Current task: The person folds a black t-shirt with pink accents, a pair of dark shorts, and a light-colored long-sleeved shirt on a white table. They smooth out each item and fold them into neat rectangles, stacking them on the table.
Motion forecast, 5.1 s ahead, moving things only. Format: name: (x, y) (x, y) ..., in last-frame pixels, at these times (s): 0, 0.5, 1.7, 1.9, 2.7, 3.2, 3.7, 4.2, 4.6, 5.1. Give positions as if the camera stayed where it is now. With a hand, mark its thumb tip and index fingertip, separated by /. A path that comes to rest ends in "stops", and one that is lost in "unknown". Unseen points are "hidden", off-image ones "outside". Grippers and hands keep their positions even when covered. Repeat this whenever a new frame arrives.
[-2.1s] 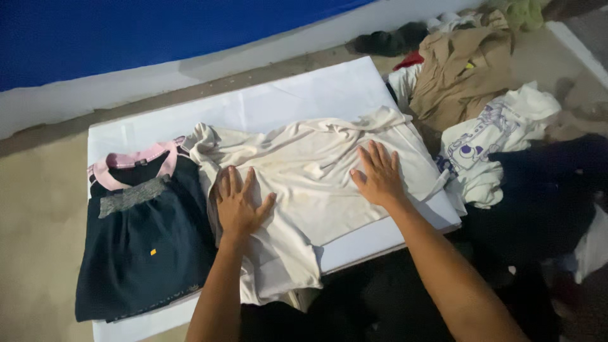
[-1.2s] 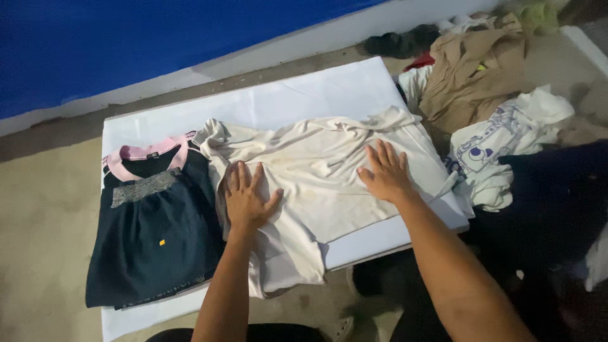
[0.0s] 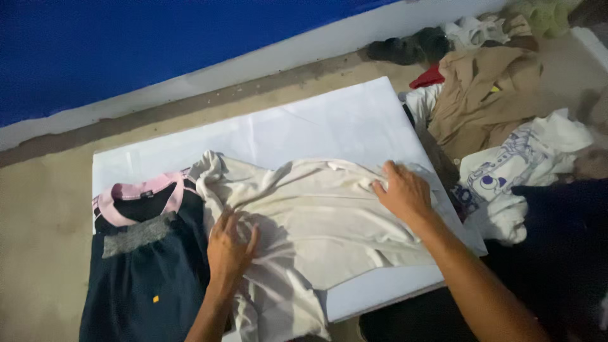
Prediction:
cream-colored shirt: (318, 223) (315, 215) (308, 198) (306, 198) (304, 196) (305, 195) (302, 180) (297, 177) (300, 179) (303, 183)
left hand: (257, 225)/(239, 210) (190, 160)/(185, 159) (253, 210)/(244, 182) (243, 267)/(251, 243) (219, 300)/(220, 277) (205, 293)/(209, 275) (180, 224)/(183, 228) (196, 231)/(178, 212) (194, 253)/(183, 224) (214, 264)/(207, 219)
right hand: (373, 192)/(383, 175) (384, 121)/(382, 121) (404, 145)/(410, 124) (397, 217)/(392, 188) (446, 221)/(443, 213) (459, 199)/(452, 195) (434, 156)/(433, 151) (422, 162)/(436, 161) (434, 169)/(445, 166) (439, 181)/(447, 176)

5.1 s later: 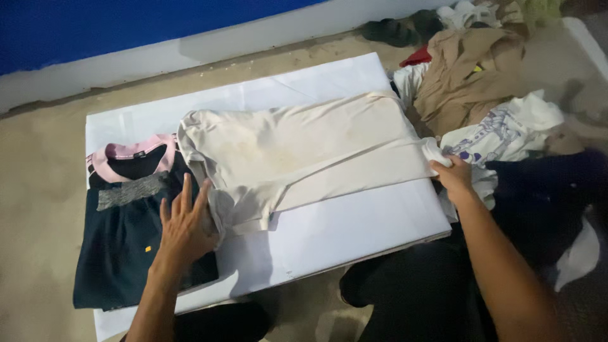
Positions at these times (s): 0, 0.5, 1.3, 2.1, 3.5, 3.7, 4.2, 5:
cream-colored shirt: (299, 159) (303, 157) (300, 158) (307, 157) (299, 156) (292, 156) (299, 163) (309, 177)
left hand: (214, 230)/(207, 186) (216, 199)/(210, 200) (278, 220)/(279, 205) (214, 227)/(208, 216) (213, 164)/(204, 154) (209, 133)/(207, 115) (209, 135)/(196, 127) (217, 202)/(203, 197)
right hand: (430, 162)/(438, 157) (428, 164)/(434, 159) (362, 166)/(364, 161) (286, 168)/(294, 169) (341, 140)/(342, 116) (374, 109)/(374, 87) (387, 87)/(388, 85) (437, 134)/(432, 128)

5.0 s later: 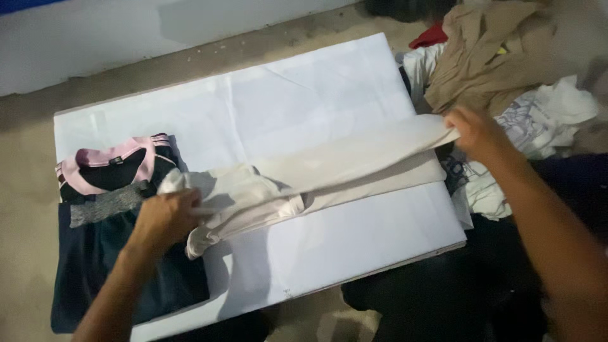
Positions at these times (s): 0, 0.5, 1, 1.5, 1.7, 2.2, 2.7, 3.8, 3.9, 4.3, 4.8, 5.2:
cream-colored shirt: (312, 182) (307, 186) (307, 183) (304, 179) (304, 178) (302, 175) (301, 173) (312, 173) stops
left hand: (209, 214)/(193, 209) (200, 228)/(199, 212) (181, 179)/(175, 160) (170, 170)/(168, 168) (164, 160)/(160, 162) (192, 166)/(189, 159) (198, 143)/(194, 132) (220, 177)/(215, 172) (219, 177)/(215, 162) (217, 179)/(212, 174) (219, 167)/(206, 160) (245, 186)/(232, 164)
right hand: (457, 133)/(450, 126) (450, 143)/(438, 135) (441, 137)/(434, 122) (420, 114)/(423, 112) (413, 110)/(415, 108) (412, 108)/(416, 106) (410, 107)/(413, 99) (286, 160)/(284, 149) (290, 161)/(288, 149) (291, 165)/(291, 134) (286, 172)/(276, 157) (279, 188)/(275, 152)

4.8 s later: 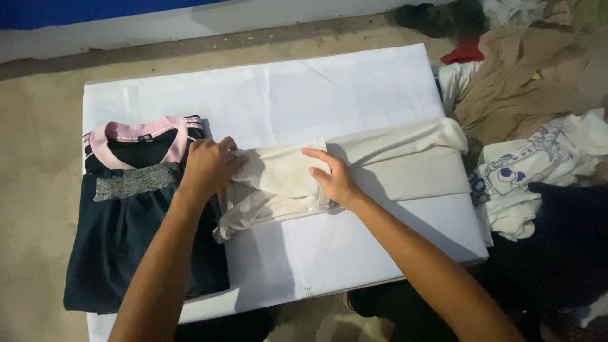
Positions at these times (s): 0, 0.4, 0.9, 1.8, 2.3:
left hand: (246, 159)/(233, 151) (271, 181)/(261, 158) (291, 204)/(266, 162) (331, 184)/(314, 150) (330, 185)/(312, 150)
right hand: (312, 172)/(304, 156) (305, 186)/(305, 150) (315, 173)/(321, 149) (388, 167)/(387, 153) (436, 158)/(436, 152)

